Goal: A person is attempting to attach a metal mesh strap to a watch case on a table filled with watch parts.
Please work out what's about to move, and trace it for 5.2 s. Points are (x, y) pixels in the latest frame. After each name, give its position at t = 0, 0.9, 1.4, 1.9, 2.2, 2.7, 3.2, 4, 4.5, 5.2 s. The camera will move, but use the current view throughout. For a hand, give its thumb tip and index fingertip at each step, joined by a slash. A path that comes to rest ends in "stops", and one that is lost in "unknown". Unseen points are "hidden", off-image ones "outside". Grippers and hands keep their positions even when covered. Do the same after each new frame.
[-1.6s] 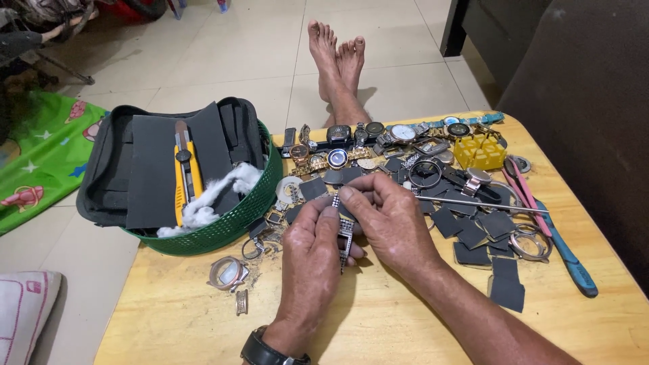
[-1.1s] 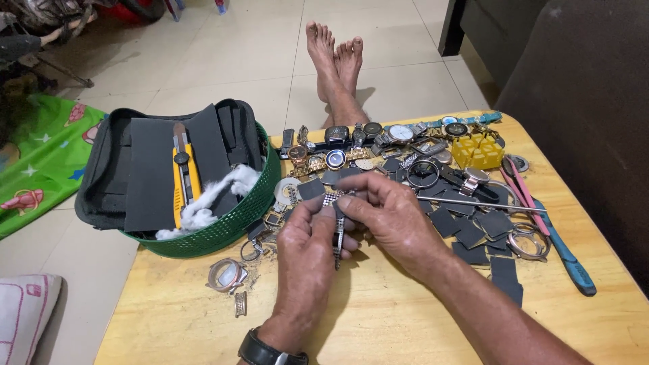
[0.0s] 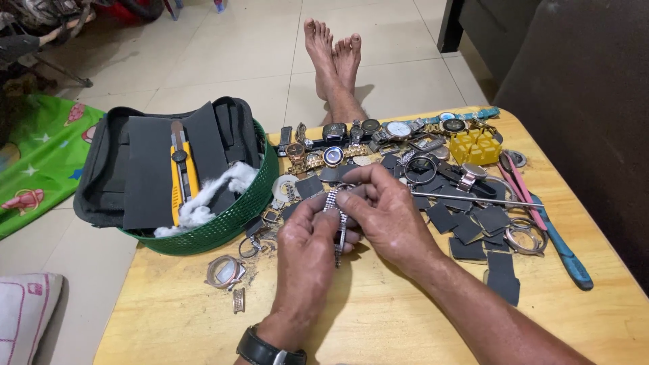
silver watch case with metal mesh strap: (338, 219) (350, 224) (351, 223) (350, 224) (346, 218) (337, 219) (343, 217) (348, 224) (346, 219) (351, 227)
left hand: (337, 217)/(337, 195) (349, 226)/(329, 185) (351, 224)/(329, 180) (347, 221)/(327, 181) (348, 222)/(330, 182) (329, 212)/(340, 200) (339, 225)/(346, 199) (342, 226)/(328, 182) (340, 221)/(327, 185) (349, 222)/(361, 223)
right hand: (342, 202)/(343, 184) (342, 198)/(341, 183) (343, 199)/(346, 186) (343, 205)/(342, 180) (345, 197)/(344, 183) (342, 204)/(344, 179) (352, 186)/(353, 174) (338, 195)/(342, 187) (342, 204)/(343, 182) (350, 194)/(354, 183)

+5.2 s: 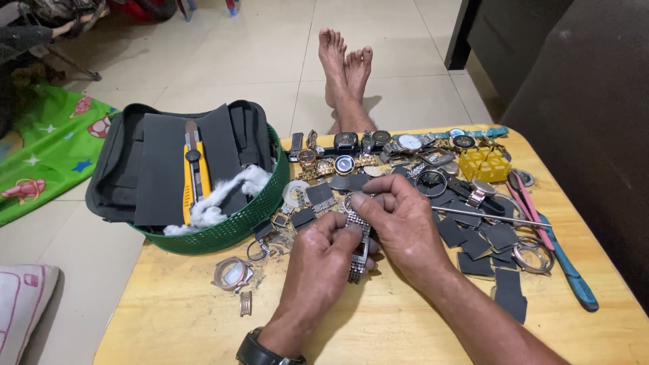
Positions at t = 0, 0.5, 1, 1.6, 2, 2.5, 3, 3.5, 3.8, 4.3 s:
silver watch case with metal mesh strap: (359, 235) (349, 232) (362, 238) (358, 233) (349, 217) (357, 221) (362, 236) (357, 227) stops
left hand: (358, 230)/(369, 232) (341, 218)/(359, 223) (360, 238)/(372, 237) (366, 246)/(373, 231) (360, 231)/(361, 211) (364, 237)/(364, 220) (356, 231)/(368, 240) (354, 227)/(365, 235) (353, 226)/(363, 232) (350, 226)/(360, 227)
right hand: (359, 202)/(363, 192) (349, 215)/(352, 188) (351, 207)/(355, 190) (354, 208)/(360, 188) (356, 205)/(364, 183) (364, 197)/(371, 183) (353, 209)/(358, 195) (358, 209)/(359, 188) (354, 206)/(355, 196) (360, 205)/(352, 187)

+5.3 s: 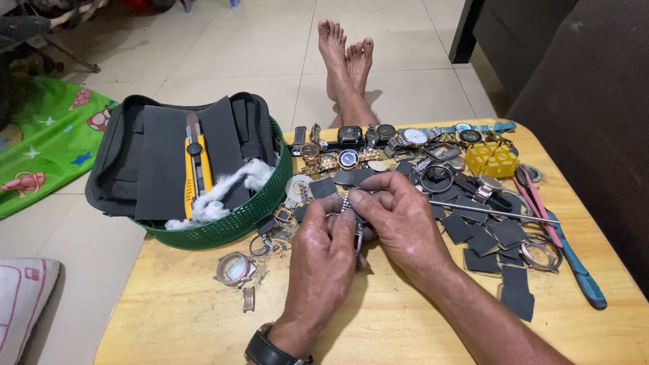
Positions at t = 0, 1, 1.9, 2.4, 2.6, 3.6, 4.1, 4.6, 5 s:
left hand: (353, 218)/(353, 206) (350, 217)/(359, 222) (356, 230)/(367, 225) (365, 235)/(363, 220) (372, 242)/(369, 224) (365, 234)/(363, 223) (365, 234)/(361, 226) (362, 233)/(360, 220) (367, 235)/(365, 226)
right hand: (357, 200)/(358, 189) (369, 193)/(374, 181) (361, 196)/(366, 185) (354, 206)/(357, 200) (361, 200)/(369, 189) (351, 211)/(351, 194) (356, 205)/(360, 187) (346, 215)/(342, 196) (354, 207)/(355, 191)

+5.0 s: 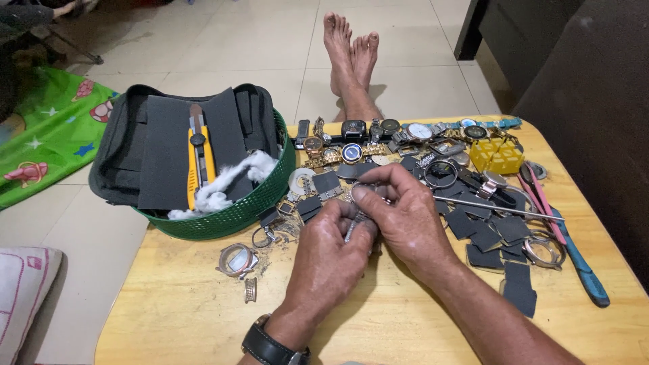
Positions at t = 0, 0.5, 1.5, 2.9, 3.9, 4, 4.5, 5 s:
silver watch case with metal mesh strap: (354, 222) (352, 220) (355, 219) (357, 221) (354, 207) (343, 202) (355, 213) (327, 191)
left hand: (370, 228)/(368, 219) (368, 228)/(366, 219) (372, 237)/(364, 208) (375, 236)/(375, 226) (367, 222)/(366, 209) (359, 216)/(357, 199) (353, 211)/(363, 204) (317, 188)/(321, 179)
right hand: (357, 200)/(359, 184) (357, 204)/(353, 178) (357, 206)/(353, 180) (356, 190)/(362, 169) (366, 186)/(369, 169) (358, 198)/(360, 170) (367, 184)/(367, 171) (352, 207)/(347, 196)

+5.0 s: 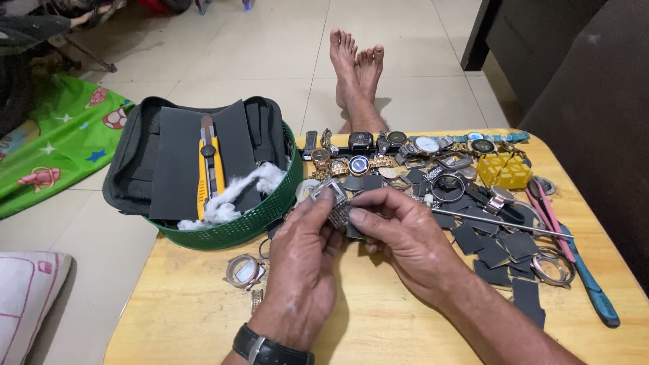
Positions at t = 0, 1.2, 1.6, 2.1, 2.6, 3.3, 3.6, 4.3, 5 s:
silver watch case with metal mesh strap: (335, 203) (340, 218) (358, 233) (353, 237) (349, 239) (360, 237) (360, 247) stops
small dark sandpaper piece: (354, 230) hidden (356, 209) (360, 212) (356, 219) (365, 213) (362, 224) hidden hidden
left hand: (325, 199)/(329, 190) (346, 223)/(331, 207) (357, 242)/(361, 240) (352, 238)/(361, 239) (346, 243)/(351, 226) (352, 248)/(357, 235) (362, 244)/(372, 245) (360, 240)/(375, 235) (370, 250)/(377, 248)
right hand: (359, 219)/(354, 207) (370, 212)/(369, 190) (364, 208)/(366, 202) (362, 220)/(361, 186) (360, 221)/(349, 205) (370, 208)/(370, 199) (365, 215)/(365, 209) (364, 206)/(363, 193) (353, 219)/(355, 196)

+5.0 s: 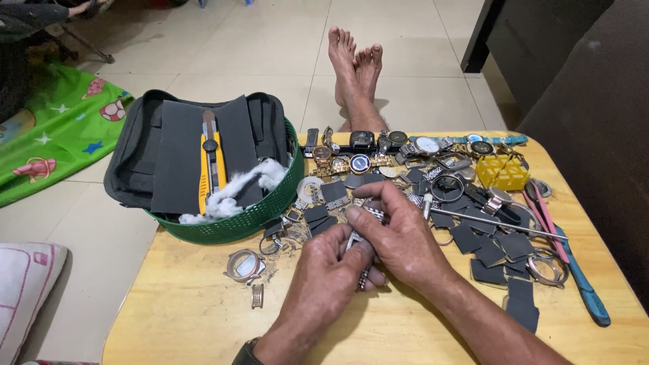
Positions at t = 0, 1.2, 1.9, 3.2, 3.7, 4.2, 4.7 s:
silver watch case with metal mesh strap: (360, 241) (361, 245) (360, 239) (357, 231) (356, 220) (362, 228) (357, 224)
left hand: (370, 248)/(377, 247) (369, 250)/(378, 240) (370, 253)/(377, 234) (367, 237)/(378, 233) (363, 231)/(373, 221) (352, 219)/(369, 223) (350, 217)/(363, 220)
right hand: (354, 218)/(356, 195) (360, 214)/(358, 209) (361, 225)/(356, 203) (365, 209)/(362, 186) (371, 203)/(372, 179) (369, 205)/(368, 195) (364, 212)/(368, 184)

